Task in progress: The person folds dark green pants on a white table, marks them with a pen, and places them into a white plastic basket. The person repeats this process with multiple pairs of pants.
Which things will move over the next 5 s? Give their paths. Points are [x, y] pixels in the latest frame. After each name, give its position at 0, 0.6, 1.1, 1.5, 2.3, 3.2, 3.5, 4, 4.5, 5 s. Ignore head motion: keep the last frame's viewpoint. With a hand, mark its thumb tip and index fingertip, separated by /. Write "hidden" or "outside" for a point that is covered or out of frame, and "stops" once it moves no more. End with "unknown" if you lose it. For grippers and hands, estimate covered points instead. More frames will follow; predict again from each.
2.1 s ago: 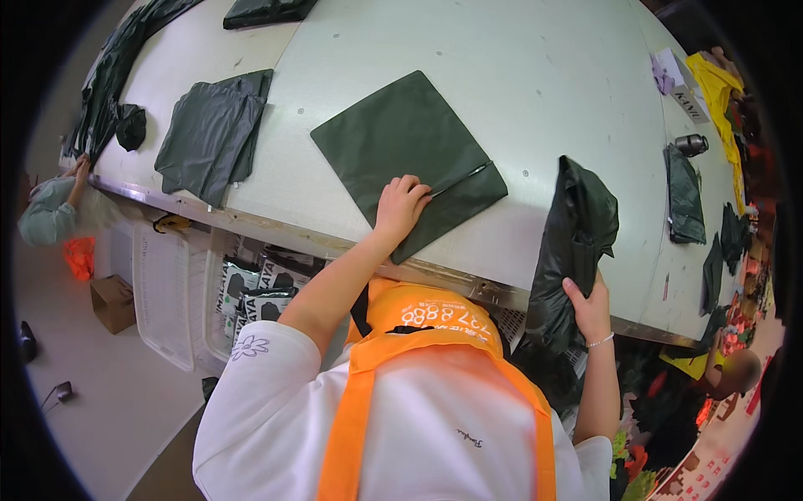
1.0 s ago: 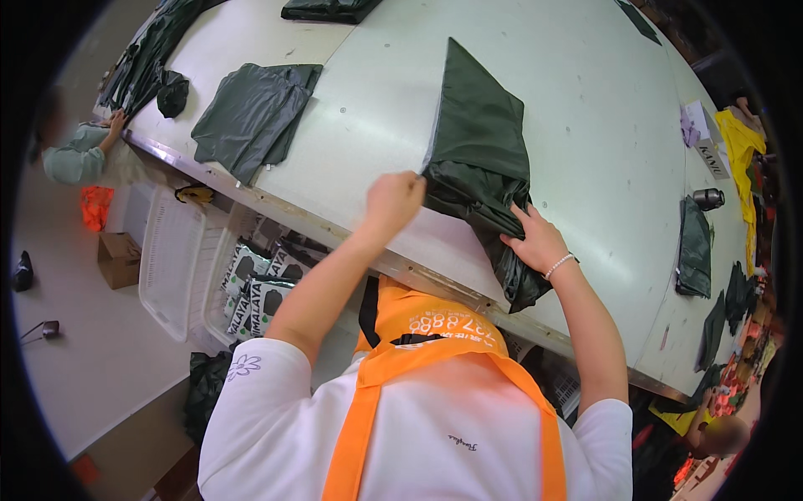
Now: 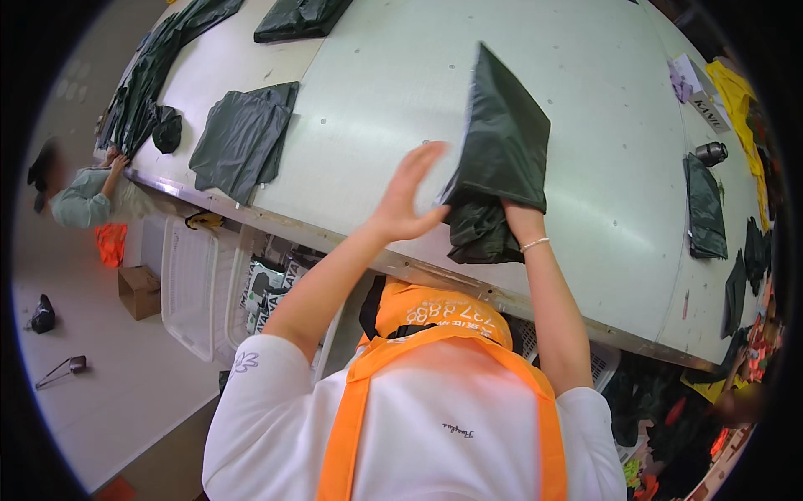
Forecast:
dark green zippered pouch: [504, 135] [510, 139] [464, 140] [471, 140] [467, 138] [465, 149] [468, 138] [477, 141] [476, 136] [481, 148]
folded dark green garment: [483, 228] [491, 224] [458, 220] [463, 216] [463, 202] [496, 147] [491, 158] [513, 151] [530, 166] [527, 185]
left hand: [442, 200]/[447, 146] [451, 235]/[448, 192] [451, 231]/[453, 217] [444, 220]/[452, 215] [421, 214]/[442, 206] [460, 145]/[515, 145] [472, 205]/[516, 193] [490, 182]/[536, 170] [511, 199]/[538, 189] [516, 212]/[536, 202]
right hand: [501, 179]/[509, 161] [511, 166]/[525, 148] [478, 195]/[477, 192] [450, 147]/[459, 124] [428, 297]/[425, 255] [488, 215]/[478, 212] [492, 210]/[482, 216] [542, 212]/[554, 200] [537, 218]/[551, 216] [511, 251]/[509, 242]

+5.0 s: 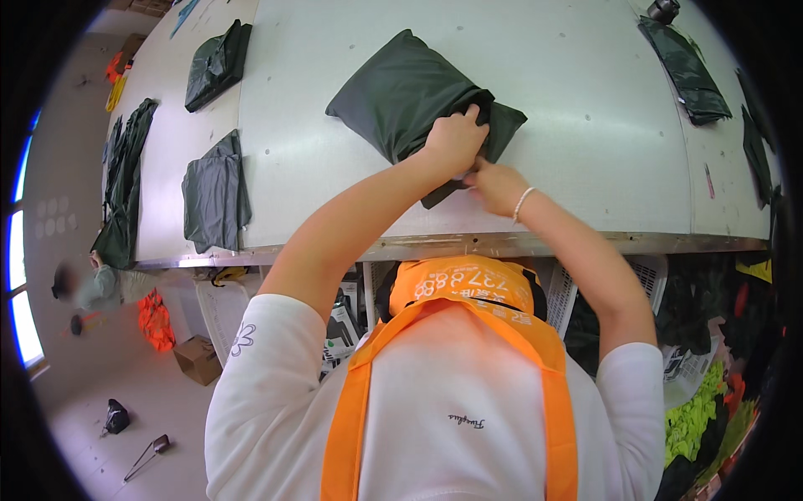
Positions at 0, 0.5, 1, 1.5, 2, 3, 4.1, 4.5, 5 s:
dark green zippered pouch: [412, 106] [411, 102] [434, 128] [424, 167] [426, 162] [425, 168] [442, 184] stops
left hand: [465, 151]/[482, 131] [474, 133]/[486, 109] [493, 172]/[497, 144] [503, 183]/[492, 141] [510, 166]/[488, 122] [480, 158]/[473, 115] [444, 96]/[443, 92] [453, 101]/[450, 108] [452, 100]/[449, 106]
right hand: [478, 191]/[473, 183] [467, 176]/[468, 178] [493, 198]/[503, 206] [495, 125]/[497, 128] [527, 171]/[529, 175] [506, 131]/[505, 127] [462, 104]/[460, 101] stops

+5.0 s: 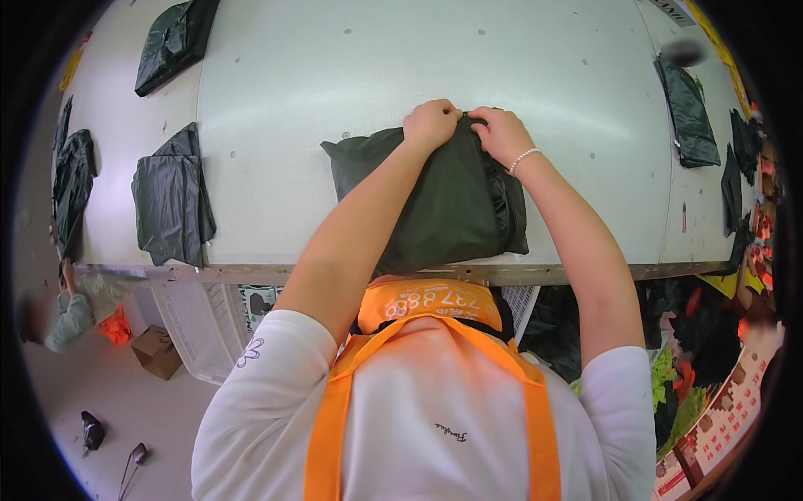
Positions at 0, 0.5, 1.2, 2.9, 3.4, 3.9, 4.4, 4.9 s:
dark green rain pants: hidden hidden hidden hidden [547, 298] [547, 298] [552, 286] [603, 317]
left hand: [457, 114]/[451, 118] [459, 114]/[453, 119] [458, 113]/[449, 120] [249, 391]/[244, 386] [452, 316]/[454, 297] [593, 239]/[621, 234] [589, 229]/[599, 218] [594, 268]/[600, 244]
right hand: [476, 123]/[472, 118] [471, 119]/[471, 121] [508, 219]/[504, 217] [323, 337]/[317, 311] [504, 333]/[502, 332] [529, 319]/[528, 318] [544, 277]/[546, 278] [596, 390]/[600, 378]

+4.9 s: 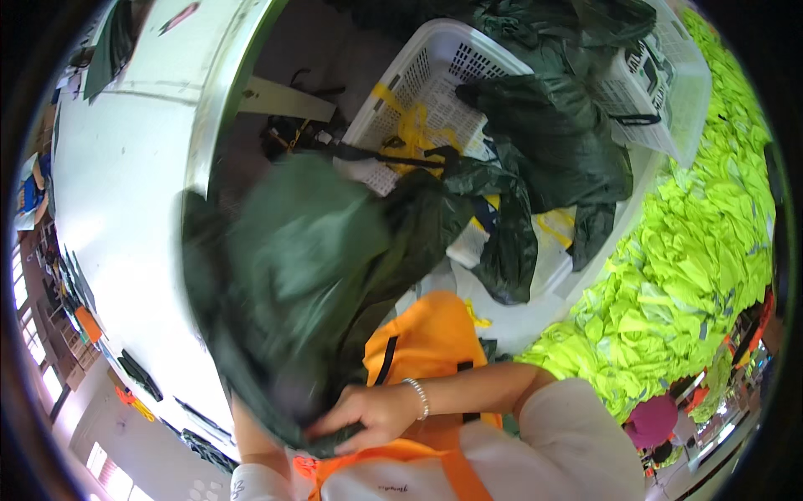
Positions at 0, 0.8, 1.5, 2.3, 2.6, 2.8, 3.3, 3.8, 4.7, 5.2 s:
dark green rain pants: [314, 276] [78, 436] [176, 334] [185, 330] [183, 332] [188, 319] [203, 321] [203, 321] [180, 341] [179, 352]
small thread snips: [95, 157] [95, 157] [95, 157] [95, 157] [95, 157] [95, 157] [95, 157] outside [200, 418] [194, 404]

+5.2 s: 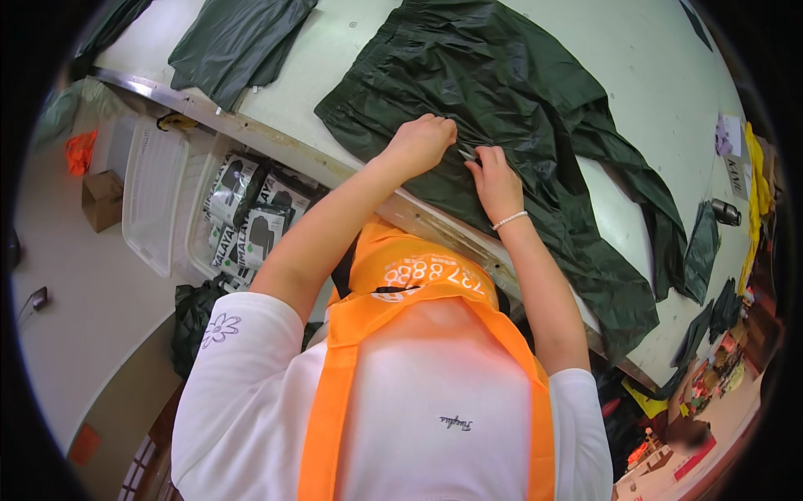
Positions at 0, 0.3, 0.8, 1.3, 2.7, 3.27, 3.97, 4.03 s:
small thread snips: [468, 155] [466, 151] [504, 147] [473, 147] [488, 161] [471, 155] [517, 157] [530, 147]
left hand: [450, 141]/[447, 137] [453, 141]/[449, 136] [371, 196]/[360, 195] [451, 158]/[452, 149] [463, 153]/[459, 145] [452, 125]/[447, 129] [383, 179]/[372, 180] [331, 228]/[310, 225]
right hand: [468, 164]/[479, 156] [468, 163]/[478, 157] [491, 156]/[502, 150] [471, 158]/[478, 155] [481, 171]/[490, 166] [472, 169]/[479, 159] [496, 158]/[504, 145] [515, 151]/[523, 138]

